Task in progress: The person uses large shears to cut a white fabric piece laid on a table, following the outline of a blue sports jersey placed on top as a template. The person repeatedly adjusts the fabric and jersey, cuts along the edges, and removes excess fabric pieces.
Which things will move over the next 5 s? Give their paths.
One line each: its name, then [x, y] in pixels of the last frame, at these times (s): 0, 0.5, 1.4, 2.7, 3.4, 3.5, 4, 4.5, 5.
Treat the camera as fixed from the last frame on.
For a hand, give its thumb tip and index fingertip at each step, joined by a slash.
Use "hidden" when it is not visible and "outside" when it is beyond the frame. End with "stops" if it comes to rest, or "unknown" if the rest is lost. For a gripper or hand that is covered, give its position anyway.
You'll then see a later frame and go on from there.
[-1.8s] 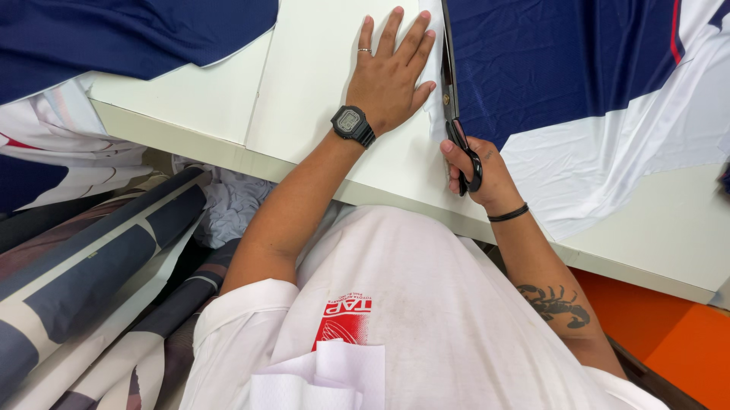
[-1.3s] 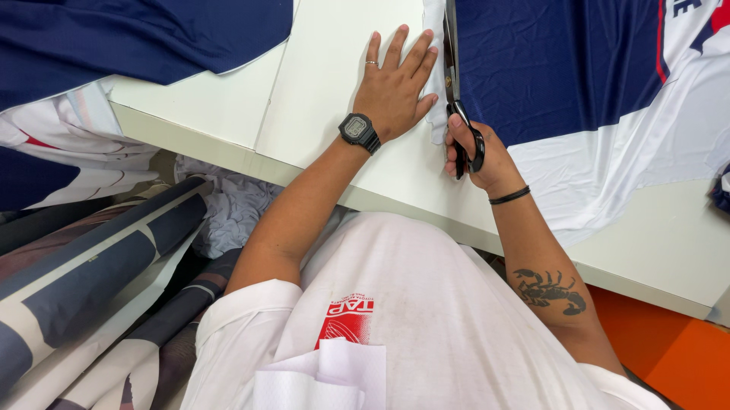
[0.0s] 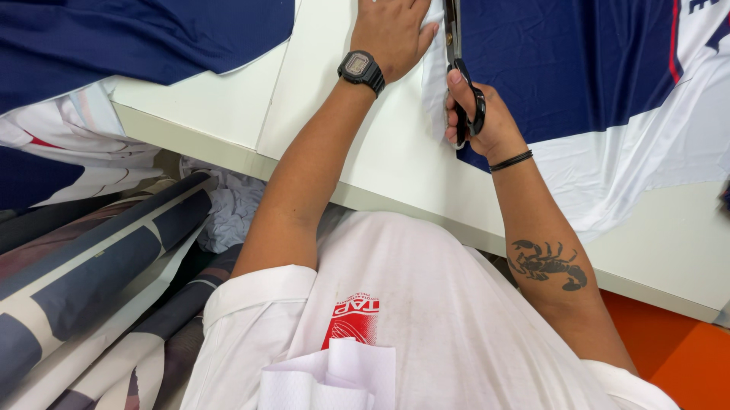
large black-handled shears: [456, 59] [456, 45] [445, 15] outside outside outside outside outside outside
left hand: [435, 23]/outside [433, 21]/outside [426, 17]/outside outside outside outside outside outside outside
right hand: [452, 69]/[450, 105] [455, 49]/[449, 89] [434, 33]/[445, 64] outside/[441, 43] outside/[433, 25] outside/[433, 23] outside/[436, 19] outside outside

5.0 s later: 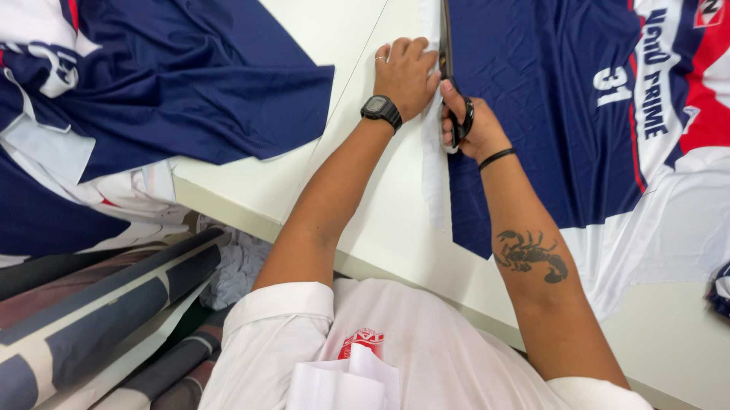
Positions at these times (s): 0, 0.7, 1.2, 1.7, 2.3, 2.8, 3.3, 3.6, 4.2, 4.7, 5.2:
large black-handled shears: [448, 75] [435, 81] [432, 73] [437, 52] [440, 35] [446, 7] outside outside outside outside [505, 305]
navy, white and red jersey panel number 31: [587, 120] [587, 120] [587, 120] [587, 120] [587, 120] [587, 120] [587, 120] [587, 120] [587, 120] [587, 120] [614, 244]
long white fabric strip: [432, 131] [432, 131] [432, 131] [432, 131] [432, 131] [432, 131] [432, 131] [432, 131] [432, 131] [432, 131] [302, 370]
left hand: [434, 71]/[433, 45] [418, 61]/[414, 27] [417, 57]/[413, 22] [421, 57]/[418, 21] [425, 49]/[422, 13] [426, 53]/[426, 17] unknown
right hand: [445, 79]/[445, 110] [434, 84]/[432, 120] [424, 79]/[431, 108] [436, 50]/[435, 90] [439, 40]/[437, 78] [447, 12]/[442, 53] outside/[446, 34] outside/[451, 13] outside outside/[445, 9] [491, 333]/[524, 324]

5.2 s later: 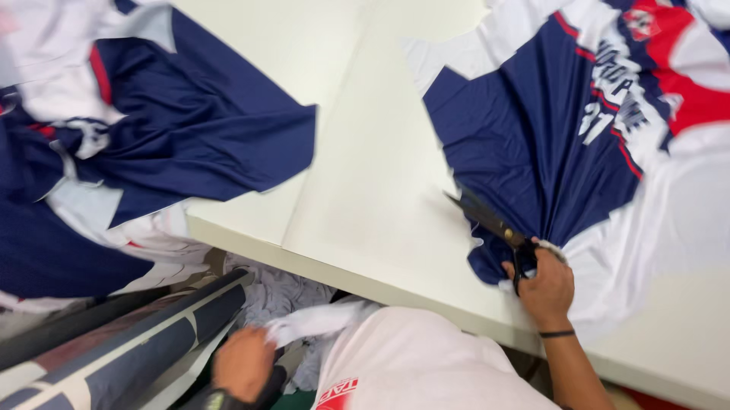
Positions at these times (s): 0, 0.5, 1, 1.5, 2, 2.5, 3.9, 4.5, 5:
large black-handled shears: [508, 233] [646, 249] [487, 318] [481, 278] [479, 271] [479, 266] [478, 232] [476, 219] [473, 207]
navy, white and red jersey panel number 31: [582, 131] [580, 199] [555, 231] stops
left hand: [278, 334]/[271, 322] [445, 202]/[452, 183] [448, 218]/[455, 195] [444, 214]/[450, 192] [445, 210]/[450, 188] [444, 209]/[449, 187] [442, 206]/[446, 184] [440, 207]/[444, 184] [437, 206]/[439, 186]
right hand: [504, 265]/[532, 245] [608, 295]/[649, 294] [492, 367]/[484, 366] [483, 316]/[475, 323] [479, 309]/[474, 320] [482, 303]/[476, 318] [479, 263]/[472, 282] [481, 251]/[472, 268] [483, 236]/[473, 255]

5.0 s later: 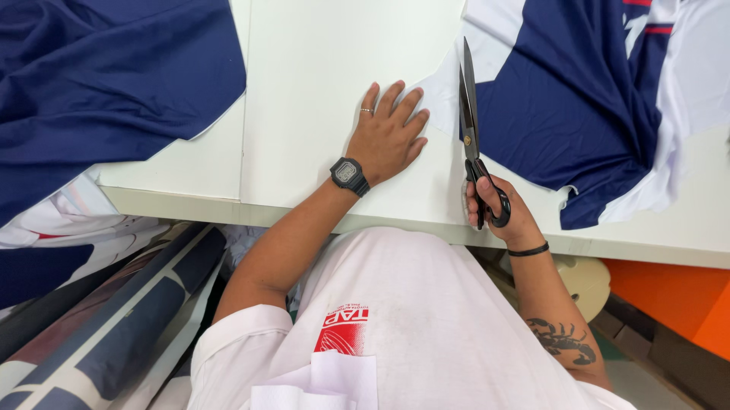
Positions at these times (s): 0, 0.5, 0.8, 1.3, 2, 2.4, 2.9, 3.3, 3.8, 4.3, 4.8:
large black-handled shears: [470, 137] [490, 131] [549, 147] [609, 191] [692, 8] [644, 24] [587, 44] [544, 59] [583, 182] [442, 276] [448, 276]
navy, white and red jersey panel number 31: [587, 97] [587, 97] [625, 95] [646, 102] [538, 161] outside outside [679, 12] [594, 147] [577, 178] [577, 178]
small white fabric scrap: [441, 100] [418, 109] [251, 261] hidden hidden hidden hidden hidden hidden hidden hidden
left hand: [423, 141]/[425, 113] [391, 152]/[391, 151] [262, 283]/[255, 272] [423, 183]/[423, 159] [232, 65]/[239, 81] outside [412, 134]/[394, 123] [419, 160]/[408, 120] [449, 217]/[460, 184] [438, 167]/[455, 133] [441, 168]/[448, 140]
right hand: [482, 176]/[469, 196] [475, 183]/[493, 182] [519, 186]/[556, 180] [579, 222]/[614, 226] [667, 89]/[680, 86] outside outside [536, 107]/[580, 87] [540, 233]/[568, 228] [428, 320]/[417, 312] [441, 319]/[429, 314]

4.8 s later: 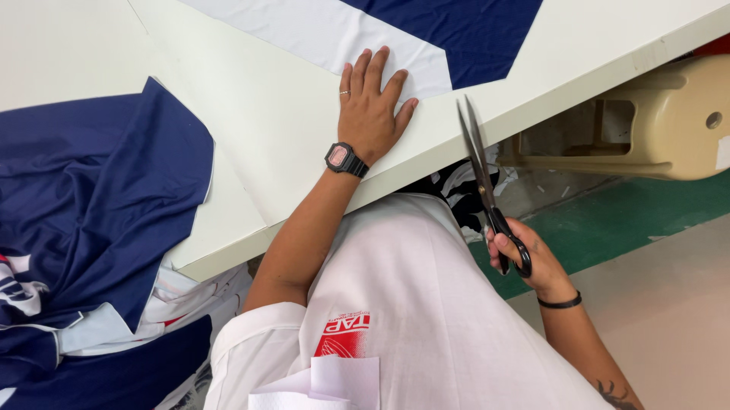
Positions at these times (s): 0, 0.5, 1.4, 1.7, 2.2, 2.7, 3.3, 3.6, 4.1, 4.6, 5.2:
large black-handled shears: [484, 190] [467, 158] [461, 155] [460, 153] [461, 143] [466, 149] [498, 132] [505, 110] [507, 106] [508, 103] [479, 91]
left hand: [413, 100]/[403, 72] [408, 101]/[400, 75] [407, 101]/[397, 77] [407, 103]/[398, 78] [407, 102]/[399, 78] [410, 102]/[401, 77] [430, 106]/[404, 92] [429, 100]/[405, 89] [425, 99]/[406, 88] stops
right hand: [495, 232]/[488, 235] [471, 202]/[467, 210] [462, 198]/[465, 211] [465, 194]/[467, 210] [466, 184]/[468, 200] [475, 191]/[476, 206] [530, 163]/[544, 172] [543, 144]/[557, 151] [541, 139]/[563, 147] [535, 139]/[566, 141] [507, 121]/[533, 130]

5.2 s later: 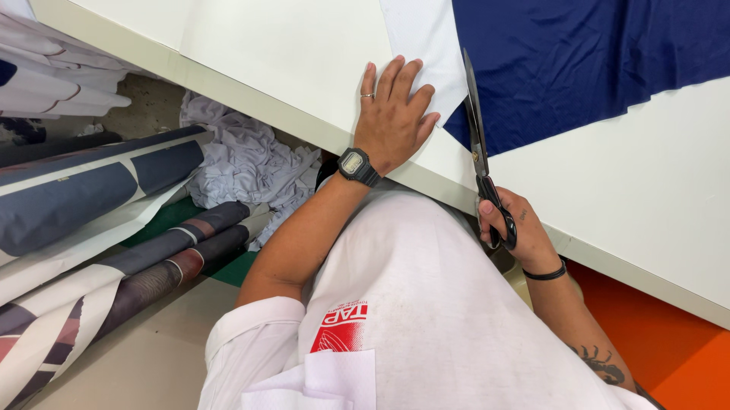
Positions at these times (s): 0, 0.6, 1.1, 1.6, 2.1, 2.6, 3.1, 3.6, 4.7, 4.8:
large black-handled shears: [479, 157] [475, 133] [471, 119] [468, 114] [465, 89] [461, 66] [454, 54] [447, 16] outside outside
left hand: [435, 116]/[428, 93] [431, 111]/[424, 88] [430, 110]/[423, 87] [436, 81]/[412, 25] [432, 69]/[399, 3] [432, 72]/[401, 5] [429, 69]/[398, 4] [428, 69]/[396, 6] outside outside
right hand: [480, 200]/[483, 217] [477, 179]/[480, 197] [473, 164]/[474, 181] [472, 161]/[473, 179] [469, 136]/[472, 157] [465, 116]/[469, 141] [447, 104]/[459, 129] [453, 60]/[454, 94] [434, 28]/[437, 67] [432, 26]/[436, 66]

